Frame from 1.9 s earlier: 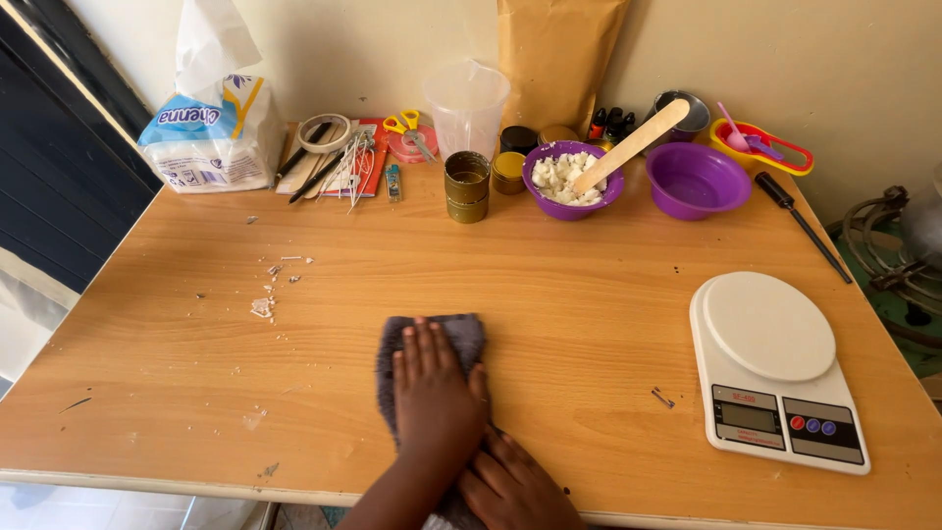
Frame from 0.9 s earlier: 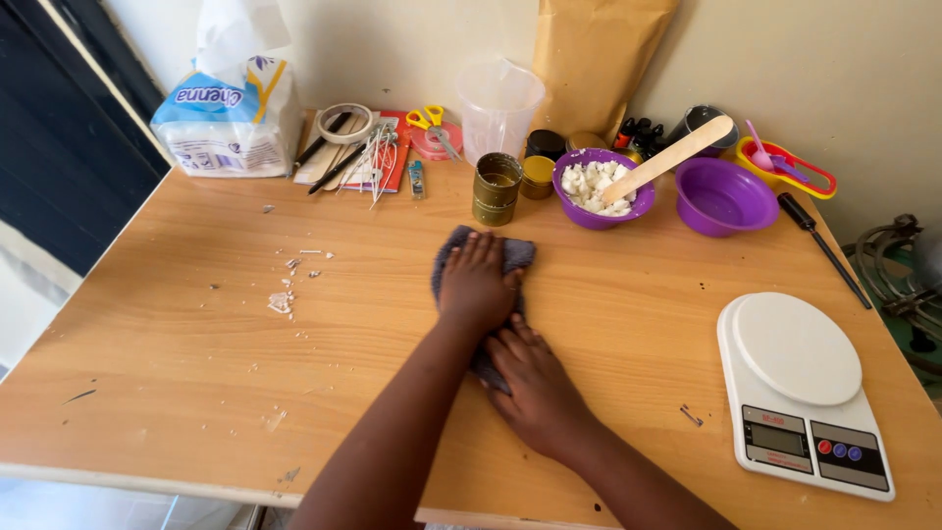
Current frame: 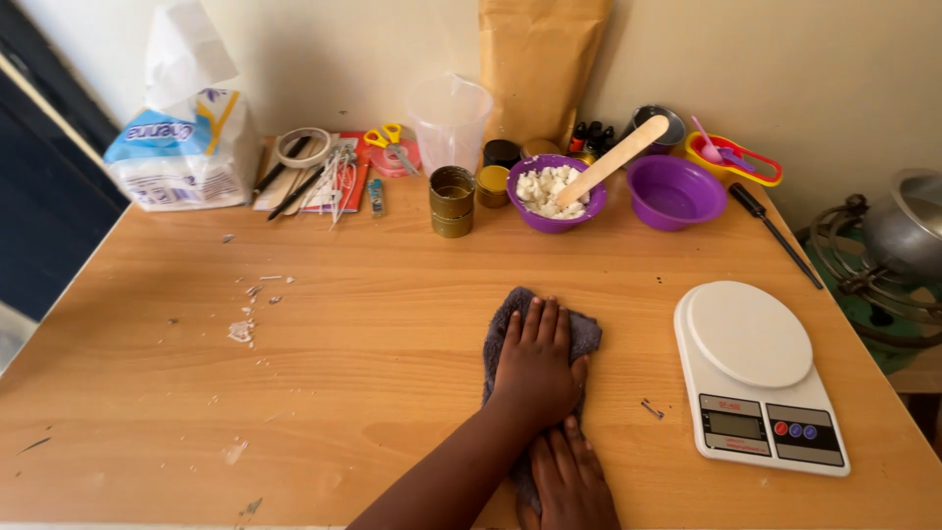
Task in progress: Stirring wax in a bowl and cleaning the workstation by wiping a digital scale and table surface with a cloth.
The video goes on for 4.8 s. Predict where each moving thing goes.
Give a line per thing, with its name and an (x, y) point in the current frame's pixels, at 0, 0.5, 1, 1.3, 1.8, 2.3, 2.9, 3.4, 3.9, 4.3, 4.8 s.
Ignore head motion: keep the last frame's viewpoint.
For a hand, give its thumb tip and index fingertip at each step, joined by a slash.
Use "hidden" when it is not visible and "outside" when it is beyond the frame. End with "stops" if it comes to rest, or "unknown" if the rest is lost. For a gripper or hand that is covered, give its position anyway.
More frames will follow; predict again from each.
dark gray cloth: (539, 377) (537, 296) (443, 316) (439, 368) (528, 382) (536, 309) (474, 339) (513, 384) (558, 329) (487, 305) (468, 382)
left hand: (588, 356)/(563, 306) (573, 273)/(556, 240) (472, 283)/(443, 255) (474, 328)/(438, 294) (572, 349)/(540, 304) (573, 282)/(549, 247) (510, 304)/(481, 272) (559, 357)/(532, 309) (598, 305)/(583, 267) (519, 275)/(498, 247) (504, 354)/(474, 310)
right hand: (524, 494)/(533, 434) (534, 379)/(534, 334) (479, 397)/(462, 357) (485, 462)/(466, 416) (554, 496)/(543, 435) (541, 392)/(543, 347) (501, 427)/(494, 384) (518, 498)/(517, 438) (529, 419)/(550, 370) (506, 384)/(498, 337) (471, 494)/(472, 435)

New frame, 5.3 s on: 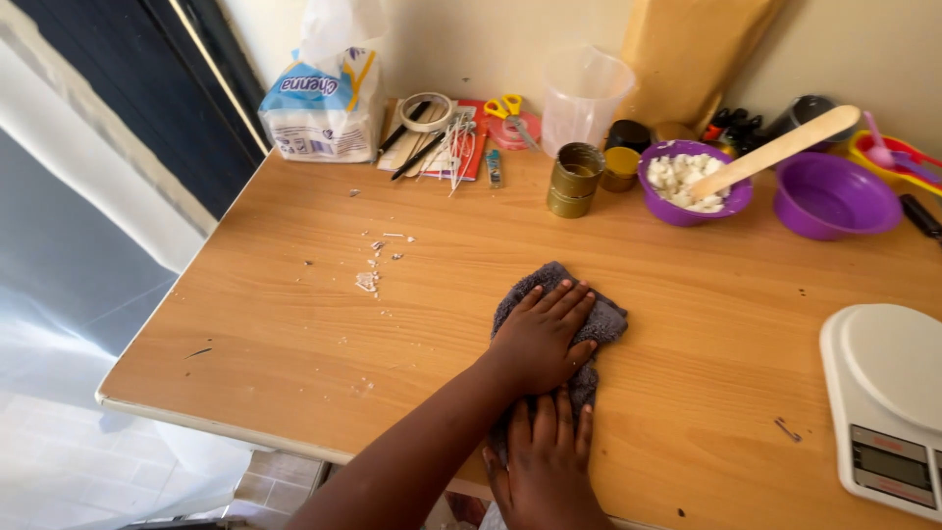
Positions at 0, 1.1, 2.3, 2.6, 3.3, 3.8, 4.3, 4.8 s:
dark gray cloth: (553, 344) (460, 253) (582, 281) (667, 298) (365, 274) (575, 272) (459, 245) (490, 346)
left hand: (593, 343)/(591, 294) (454, 185)/(459, 195) (529, 271)/(558, 278) (426, 254)/(439, 253) (381, 246)/(378, 243) (229, 212)/(229, 205) (260, 215)/(269, 244) (254, 213)/(245, 249)
right hand: (485, 451)/(519, 396) (492, 289)/(481, 250) (582, 279)/(607, 249) (677, 272)/(687, 244) (386, 285)/(351, 247) (567, 250)/(571, 213) (451, 229)/(455, 197) (497, 363)/(469, 319)

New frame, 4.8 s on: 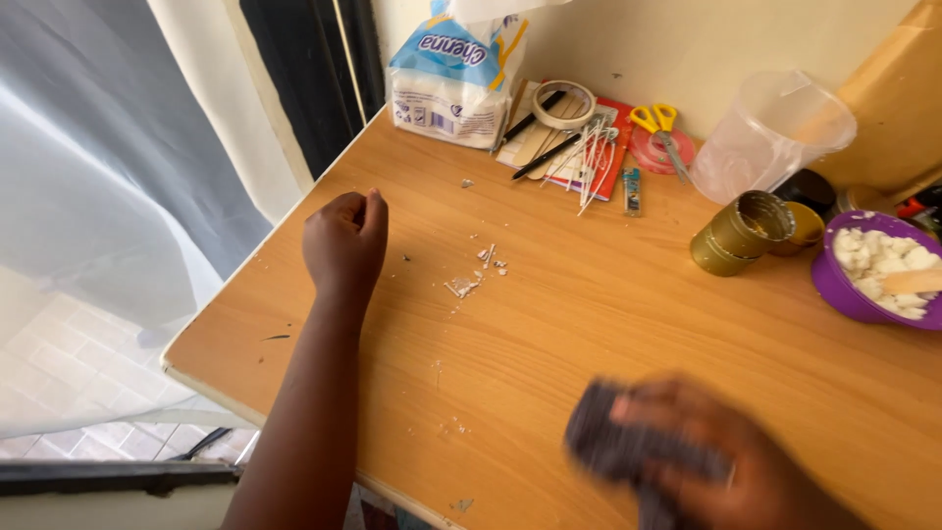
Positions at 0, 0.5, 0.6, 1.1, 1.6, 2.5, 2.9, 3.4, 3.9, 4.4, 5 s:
dark gray cloth: (640, 449) (458, 491) (446, 470) (500, 472) (400, 445) (390, 430) (465, 311) (392, 475) (462, 333) (414, 460) (424, 396)
left hand: (369, 198)/(353, 241) (368, 198)/(356, 243) (366, 197)/(356, 242) (366, 199)/(354, 244) (345, 196)/(335, 242) (321, 191)/(322, 244) (325, 195)/(323, 243) (345, 196)/(333, 239) (341, 197)/(349, 222) (347, 196)/(349, 245) (343, 195)/(360, 224)
right hand: (640, 469)/(621, 408) (475, 517)/(445, 500) (476, 493)/(431, 458) (521, 488)/(484, 465) (423, 477)/(386, 429) (415, 468)/(374, 410) (471, 335)/(443, 283) (407, 511)/(377, 469) (461, 355)/(442, 309) (418, 486)/(400, 465) (445, 439)/(417, 378)

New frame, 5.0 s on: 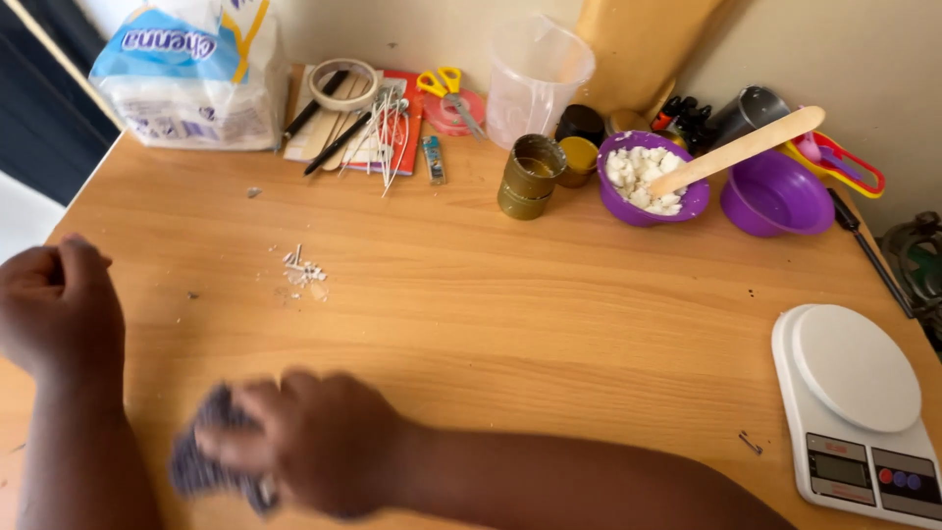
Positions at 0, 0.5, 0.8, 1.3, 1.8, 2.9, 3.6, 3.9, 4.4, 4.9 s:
dark gray cloth: (228, 449) (275, 452) (294, 347) (222, 479) (336, 479) (503, 500) (344, 420) (442, 493) (316, 426) (346, 509)
left hand: (69, 249)/(111, 276) (68, 240)/(107, 271) (66, 247)/(108, 275) (68, 242)/(112, 273) (114, 242)/(133, 262) (130, 240)/(160, 277) (237, 340)/(240, 318) (412, 508)/(431, 425) (277, 457)/(304, 387) outside/(327, 461)
right hand: (269, 484)/(210, 435) (289, 473)/(250, 438) (308, 367)/(263, 314) (239, 522)/(202, 478) (374, 482)/(346, 464) (536, 525)/(498, 501) (328, 431)/(324, 344) (463, 528)/(426, 456) (347, 447)/(302, 399) outside/(344, 488)

